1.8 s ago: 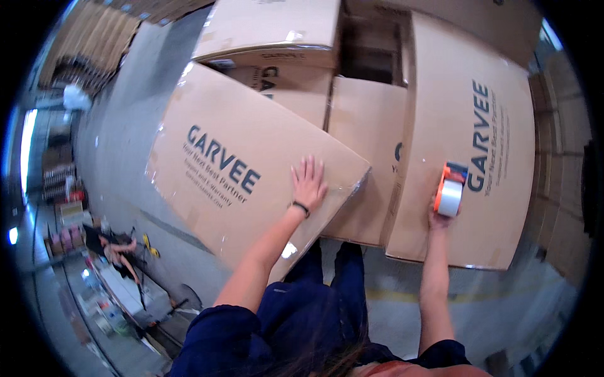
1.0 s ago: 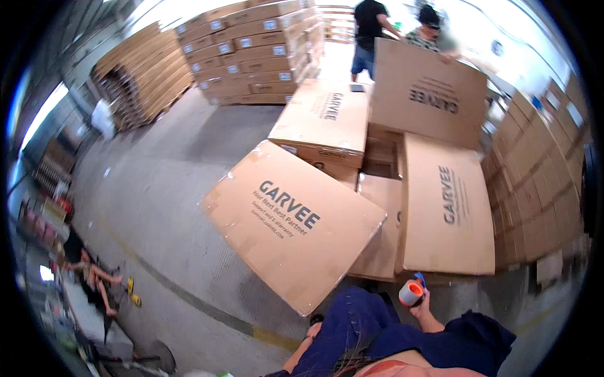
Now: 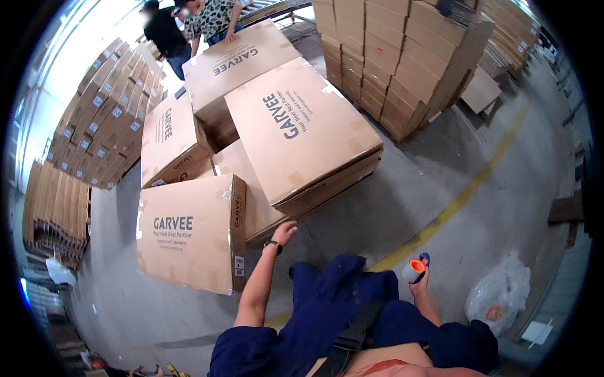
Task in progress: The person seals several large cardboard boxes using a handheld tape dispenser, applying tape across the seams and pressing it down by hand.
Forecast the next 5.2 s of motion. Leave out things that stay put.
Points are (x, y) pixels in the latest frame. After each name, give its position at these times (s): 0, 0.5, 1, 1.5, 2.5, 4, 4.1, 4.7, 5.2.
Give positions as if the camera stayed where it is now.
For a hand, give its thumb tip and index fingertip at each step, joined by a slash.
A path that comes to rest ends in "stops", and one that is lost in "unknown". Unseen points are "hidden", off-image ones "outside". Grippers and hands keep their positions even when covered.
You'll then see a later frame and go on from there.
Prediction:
blue and orange tape dispenser: (416, 270) (332, 165) (300, 173) (330, 222) (314, 232) (314, 225) (315, 239) (300, 216) (265, 219)
left hand: (298, 229)/(296, 222) (293, 211)/(288, 194) (294, 205)/(291, 195) (293, 208)/(288, 192) (295, 211)/(305, 209) (294, 207)/(292, 187) (297, 205)/(294, 186) (297, 193)/(296, 183) (298, 201)/(292, 181)
right hand: (428, 265)/(419, 261) (334, 180)/(340, 158) (300, 189)/(302, 174) (341, 220)/(336, 219) (334, 229)/(317, 229) (309, 228)/(318, 224) (323, 235)/(327, 232) (303, 221)/(309, 215) (260, 216)/(271, 209)

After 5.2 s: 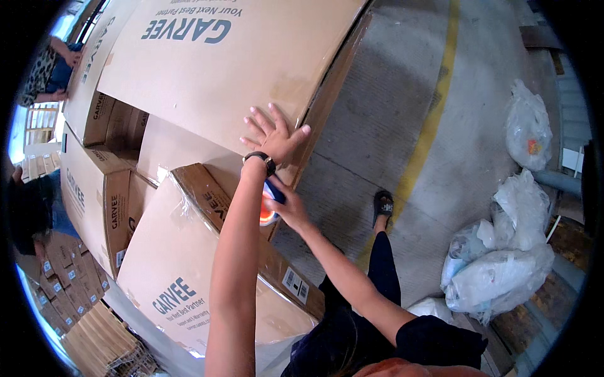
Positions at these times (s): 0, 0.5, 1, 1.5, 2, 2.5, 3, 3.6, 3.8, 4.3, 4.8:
blue and orange tape dispenser: (271, 200) (384, 231) outside outside (366, 44) (450, 78) outside (389, 79) (346, 71) (413, 115) (458, 53)
left hand: (306, 131)/(267, 107) (285, 152)/(283, 111) (293, 154)/(287, 117) (342, 107)/(303, 72) (338, 40)/(327, 23) (327, 97)/(284, 79) (337, 88)/(294, 73) (334, 92)/(297, 70) (328, 96)/(289, 75) (313, 104)/(271, 87) (437, 55)/(440, 60)
right hand: (261, 204)/(266, 177) (385, 229)/(384, 211) outside (377, 14)/outside (377, 56)/(366, 42) (444, 68)/(443, 58) (333, 9)/outside (386, 95)/(377, 76) (343, 85)/(341, 70) (403, 97)/(398, 105) (468, 40)/(450, 48)

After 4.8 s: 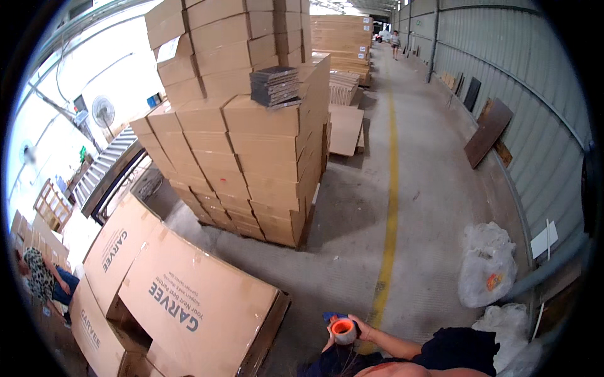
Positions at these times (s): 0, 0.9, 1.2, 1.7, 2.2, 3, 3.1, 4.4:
blue and orange tape dispenser: (341, 328) (355, 248) (294, 261) (317, 302) (289, 327) (297, 286) (297, 286) outside
left hand: (327, 331)/(336, 327) (283, 313)/(271, 292) (286, 314)/(273, 293) (282, 317)/(270, 296) (288, 304)/(270, 292) (263, 320)/(238, 308) (264, 321)/(240, 307) (235, 370)/(225, 349)
right hand: (350, 314)/(339, 322) (362, 242)/(355, 248) (307, 251)/(302, 257) (321, 296)/(309, 297) (295, 327)/(284, 324) (301, 281)/(296, 279) (301, 280)/(296, 279) outside

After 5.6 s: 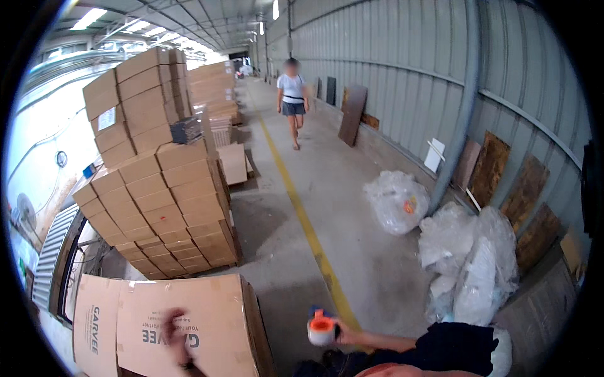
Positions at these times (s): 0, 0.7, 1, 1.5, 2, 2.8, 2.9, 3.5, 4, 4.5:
blue and orange tape dispenser: (322, 328) (355, 264) (391, 290) (358, 248) (341, 264) (324, 268) (325, 269) (267, 274) (231, 265) (220, 274)
left hand: (193, 317)/(188, 303) (234, 305)/(243, 298) (295, 290)/(300, 287) (238, 299)/(270, 310) (250, 319)/(277, 326) (322, 344)/(339, 357) (338, 327)/(360, 333) (240, 273)/(259, 285) outside outside
right hand: (329, 319)/(318, 321) (378, 270)/(349, 266) (412, 291)/(391, 284) (375, 255)/(356, 245) (362, 263)/(344, 264) (342, 259)/(322, 264) (345, 261)/(326, 268) (270, 258)/(265, 273) (230, 254)/(231, 263) (222, 266)/(220, 272)

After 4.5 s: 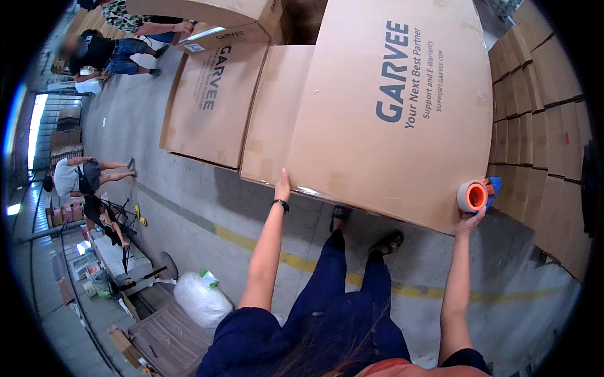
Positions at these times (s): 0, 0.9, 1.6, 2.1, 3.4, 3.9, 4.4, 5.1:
blue and orange tape dispenser: (477, 195) (473, 199) (407, 294) (387, 291) (478, 218) (465, 244) (399, 244) (457, 103)
large GARVEE cardboard box: (401, 94) (408, 105) (427, 109) (430, 103) (399, 101) (399, 102) (367, 104) (369, 101)
left hand: (283, 168)/(287, 171) (394, 211)/(395, 185) (462, 209)/(460, 206) (458, 218)/(454, 215) (300, 204)/(289, 200) (268, 178)/(280, 169) (262, 132)/(246, 126) (420, 190)/(409, 159)
right hand: (485, 208)/(479, 195) (481, 215)/(477, 202) (414, 306)/(408, 291) (396, 299)/(389, 284) (484, 233)/(479, 220) (466, 260)/(463, 248) (413, 257)/(403, 243) (462, 135)/(462, 104)

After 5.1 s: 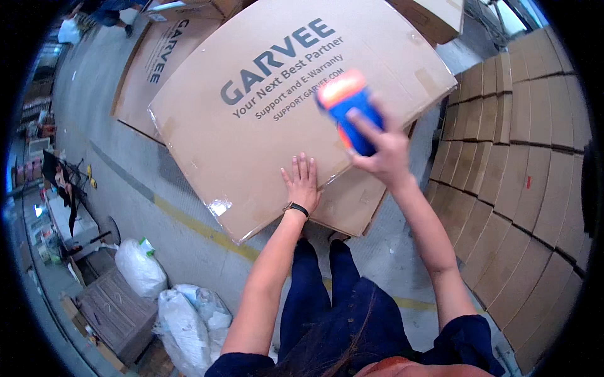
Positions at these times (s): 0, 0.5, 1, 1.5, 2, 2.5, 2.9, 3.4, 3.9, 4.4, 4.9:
blue and orange tape dispenser: (350, 113) (374, 196) (364, 182) (337, 231) (249, 203) (284, 237) (279, 238) (274, 238) (300, 254) (305, 215) (400, 224)
left hand: (320, 193)/(310, 160) (317, 191)/(308, 159) (318, 192)/(312, 158) (270, 226)/(243, 196) (261, 229)/(239, 203) (264, 234)/(240, 206) (257, 234)/(235, 207) (250, 237)/(229, 210) (253, 236)/(231, 207) (258, 228)/(241, 200) (333, 183)/(322, 147)
right hand: (352, 150)/(354, 115) (377, 217)/(373, 196) (363, 192)/(366, 169) (349, 239)/(346, 207) (249, 218)/(247, 191) (283, 258)/(284, 232) (277, 258)/(279, 231) (269, 257)/(273, 233) (301, 273)/(300, 251) (286, 237)/(292, 219) (408, 229)/(412, 211)

